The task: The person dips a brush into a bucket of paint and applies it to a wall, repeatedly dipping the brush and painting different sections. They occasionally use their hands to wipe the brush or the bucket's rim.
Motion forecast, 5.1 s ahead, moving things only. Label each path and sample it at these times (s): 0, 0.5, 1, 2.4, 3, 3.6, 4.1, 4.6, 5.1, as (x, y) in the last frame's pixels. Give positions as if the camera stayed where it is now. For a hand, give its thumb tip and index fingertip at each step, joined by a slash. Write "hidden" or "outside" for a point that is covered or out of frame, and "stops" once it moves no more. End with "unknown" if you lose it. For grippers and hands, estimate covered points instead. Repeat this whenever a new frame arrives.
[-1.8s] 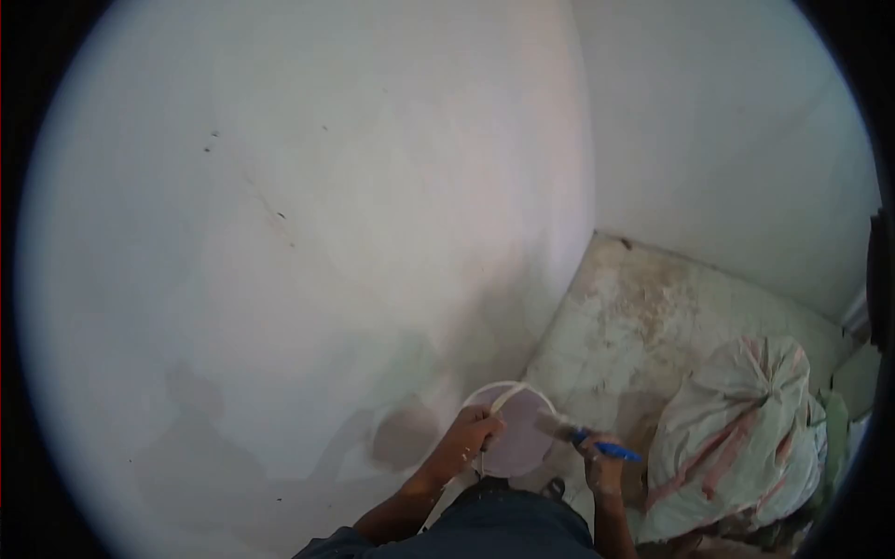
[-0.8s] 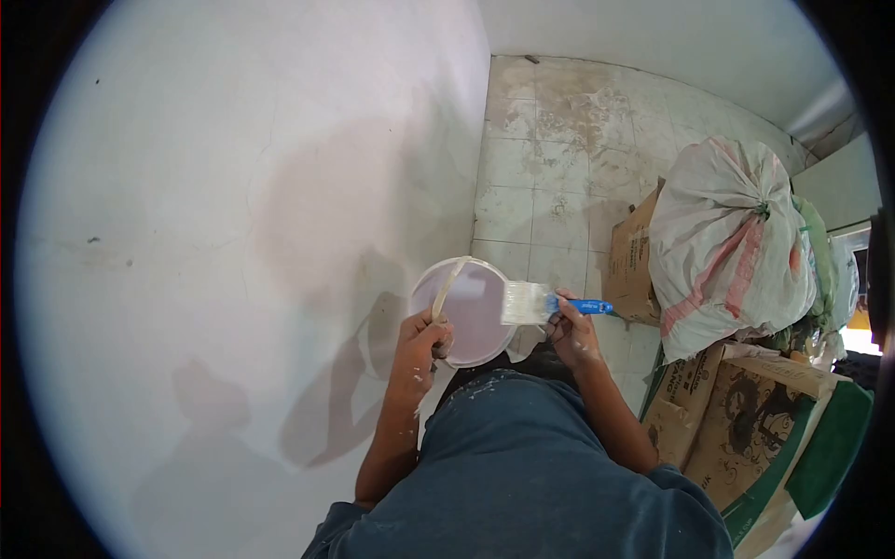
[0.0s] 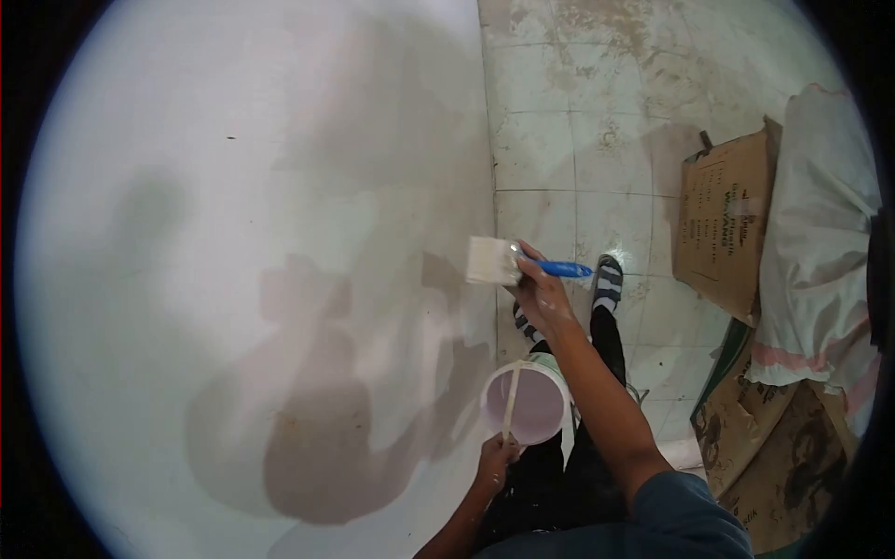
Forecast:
blue-handled paintbrush: (523, 263) (466, 210) (438, 209) (437, 235) (447, 184) (378, 196) (339, 179) (347, 282) (428, 299)
white and green paint bucket: (526, 400) (500, 388) (493, 366) (506, 381) (510, 382) (489, 379) (495, 400) (503, 405) (504, 421)
left hand: (518, 444)/(514, 447) (505, 440)/(500, 441) (498, 424)/(496, 425) (509, 440)/(506, 441) (512, 437)/(507, 437) (493, 440)/(486, 438) (494, 459)/(488, 461) (492, 471)/(490, 471) (492, 479)/(493, 476)
right hand: (523, 259)/(515, 243) (449, 200)/(452, 195) (430, 206)/(430, 199) (431, 239)/(425, 235) (451, 192)/(447, 187) (363, 207)/(356, 201) (312, 196)/(314, 192) (333, 290)/(329, 286) (419, 305)/(413, 303)

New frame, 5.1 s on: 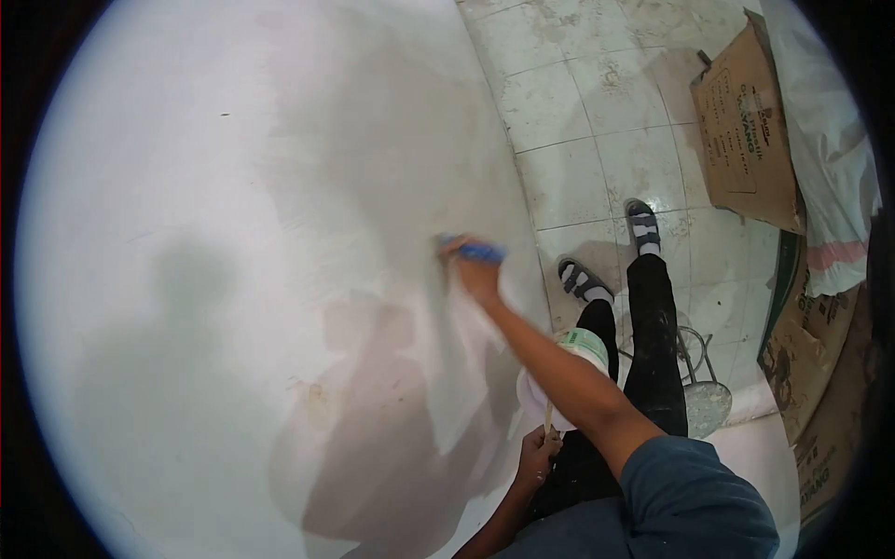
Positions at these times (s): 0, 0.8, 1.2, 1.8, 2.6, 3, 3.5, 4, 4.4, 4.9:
blue-handled paintbrush: (461, 249) (446, 252) (481, 181) (484, 168) (383, 287) (395, 286) (346, 279) (371, 232) (448, 221) (435, 217)
white and green paint bucket: (565, 373) (560, 357) (556, 362) (558, 349) (560, 349) (556, 368) (542, 370) (542, 371) (530, 379) (528, 366)
left hand: (559, 441)/(560, 439) (554, 425)/(552, 424) (563, 421)/(557, 419) (559, 409)/(552, 410) (556, 416)/(554, 416) (552, 434)/(553, 436) (534, 435)/(539, 441) (536, 443)/(534, 447) (531, 434)/(530, 440) (526, 429)/(523, 433)
right hand: (453, 257)/(446, 255) (444, 264)/(446, 265) (474, 186)/(472, 185) (479, 175)/(475, 176) (379, 299)/(379, 295) (383, 296)/(377, 300) (334, 296)/(327, 294) (349, 241)/(352, 241) (439, 226)/(439, 225) (424, 220)/(426, 217)

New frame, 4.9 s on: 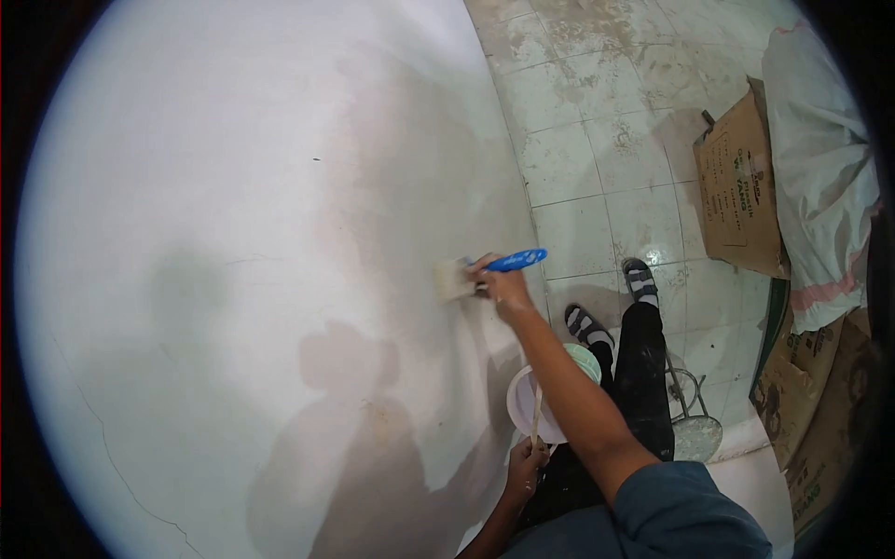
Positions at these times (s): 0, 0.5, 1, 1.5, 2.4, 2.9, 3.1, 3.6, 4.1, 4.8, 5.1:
blue-handled paintbrush: (482, 271) (456, 184) (453, 214) (414, 169) (825, 185) outside outside outside outside hidden hidden
white and green paint bucket: (550, 395) (543, 393) (566, 368) (545, 405) (775, 381) outside outside outside outside hidden hidden
left hand: (546, 447)/(544, 451) (547, 441)/(541, 443) (555, 436)/(548, 437) (554, 449)/(549, 449) (789, 386)/(768, 324) unknown
right hand: (473, 273)/(475, 270) (439, 187)/(448, 183) (444, 209)/(453, 210) (406, 168)/(416, 167) (818, 211)/(813, 188) outside outside outside outside unknown

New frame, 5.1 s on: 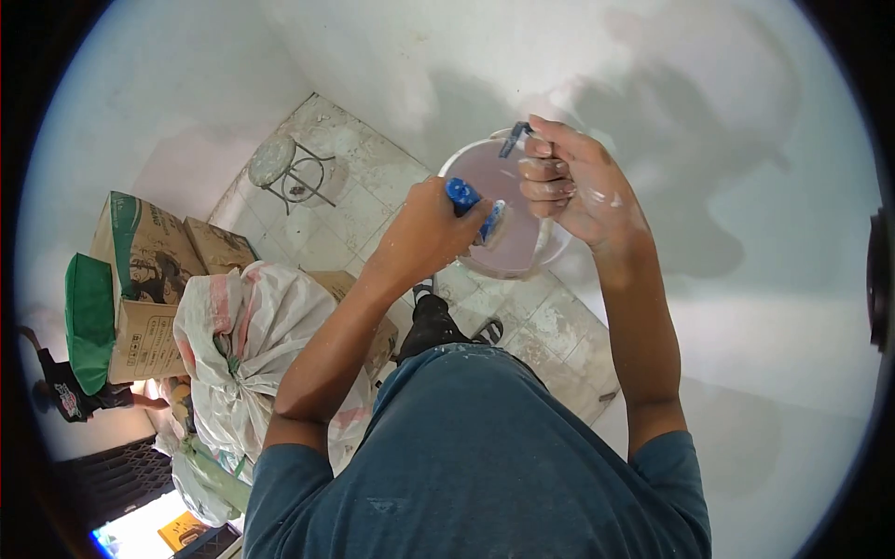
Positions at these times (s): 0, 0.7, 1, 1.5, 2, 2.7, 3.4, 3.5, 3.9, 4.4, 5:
blue-handled paintbrush: (475, 210) (489, 210) (486, 208) (414, 213) (393, 215) (396, 103) (414, 111) (414, 134) (413, 98) (397, 67) (405, 87)
white and green paint bucket: (506, 205) (476, 237) (469, 236) (487, 217) (457, 201) (426, 173) (435, 177) (436, 176) (445, 185) (441, 190) (460, 196)
left hand: (485, 209)/(474, 218) (487, 225)/(478, 220) (485, 226)/(474, 221) (374, 208)/(388, 207) (368, 217)/(380, 220) (395, 99)/(396, 101) (415, 107)/(414, 108) (416, 127)/(415, 127) (417, 95)/(415, 96) (397, 67)/(395, 68) (406, 85)/(404, 88)
right hand: (539, 118)/(557, 153) (497, 139)/(518, 174) (494, 140)/(513, 176) (529, 130)/(543, 165) (508, 140)/(516, 167) (448, 162)/(455, 169) (450, 167)/(458, 172) (454, 164)/(458, 167) (459, 176)/(466, 182) (457, 181)/(459, 192) (479, 186)/(479, 195)

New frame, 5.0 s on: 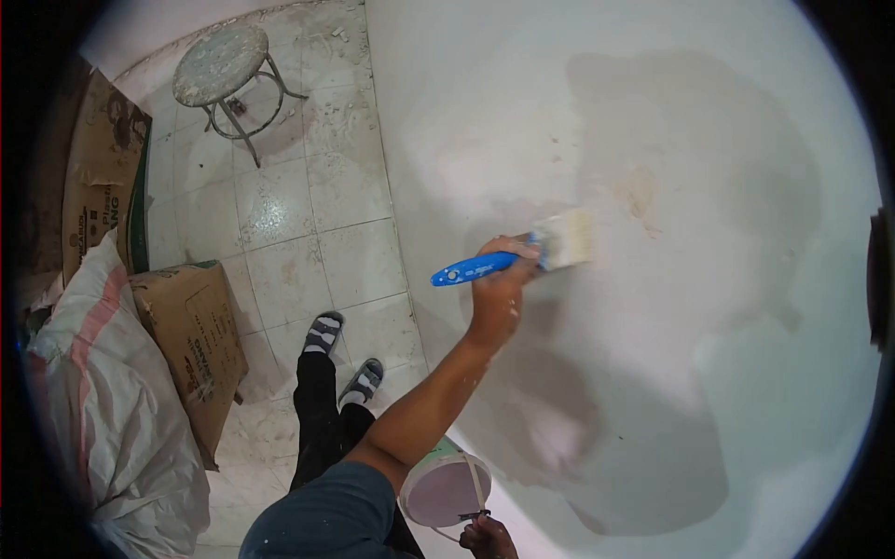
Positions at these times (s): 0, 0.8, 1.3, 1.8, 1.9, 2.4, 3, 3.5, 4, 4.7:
blue-handled paintbrush: (523, 253) (431, 244) (317, 427) outside outside outside hidden outside (200, 366) (400, 166)
white and green paint bucket: (445, 486) (429, 477) (453, 531) outside outside hidden hidden hidden (282, 387) (381, 350)
left hand: (527, 250)/(519, 251) (441, 238)/(437, 239) (312, 419)/(315, 411) outside outside outside unknown
right hand: (484, 518)/(474, 524) (471, 514)/(455, 516) (498, 551)/outside outside outside unknown

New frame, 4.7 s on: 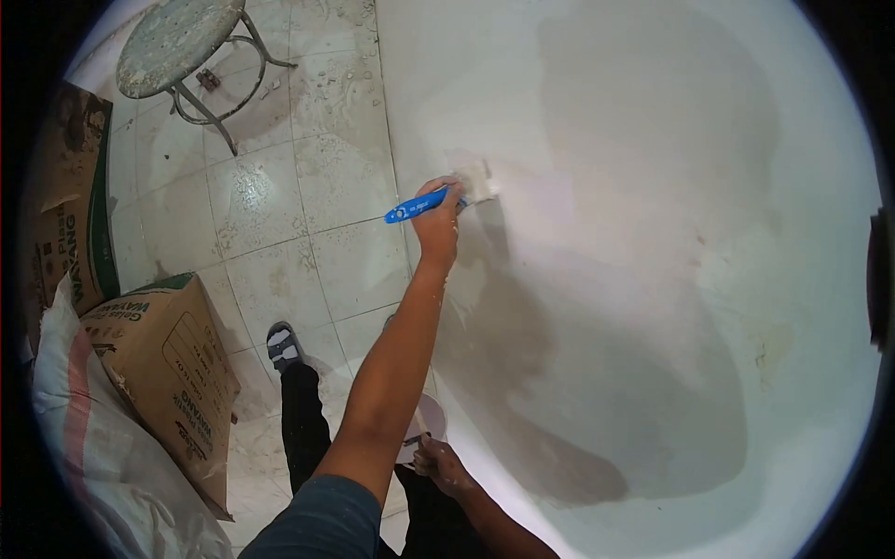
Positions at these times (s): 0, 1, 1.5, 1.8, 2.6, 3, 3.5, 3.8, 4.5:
blue-handled paintbrush: (447, 194) (486, 247) (570, 221) (712, 256) (626, 272) (830, 402) (815, 454) (604, 302) (862, 273)
white and green paint bucket: (422, 425) (409, 404) (427, 426) (446, 424) (441, 445) (470, 459) (483, 482) (469, 477) (474, 462)
left hand: (472, 187)/(465, 181) (501, 234)/(496, 233) (607, 232)/(606, 223) (711, 250)/(725, 249) (658, 267)/(655, 257) (827, 403)/(838, 403) (812, 443)/(821, 444) (636, 282)/(637, 285) (860, 264)/(864, 259)
right hand: (425, 435)/(430, 453) (468, 451)/(457, 448) (478, 470)/(464, 460) (488, 467)/(475, 475) (510, 485)/(492, 473) (531, 481)/(505, 488) (522, 490)/(520, 503) (539, 501)/(524, 515) (528, 491)/(523, 502)

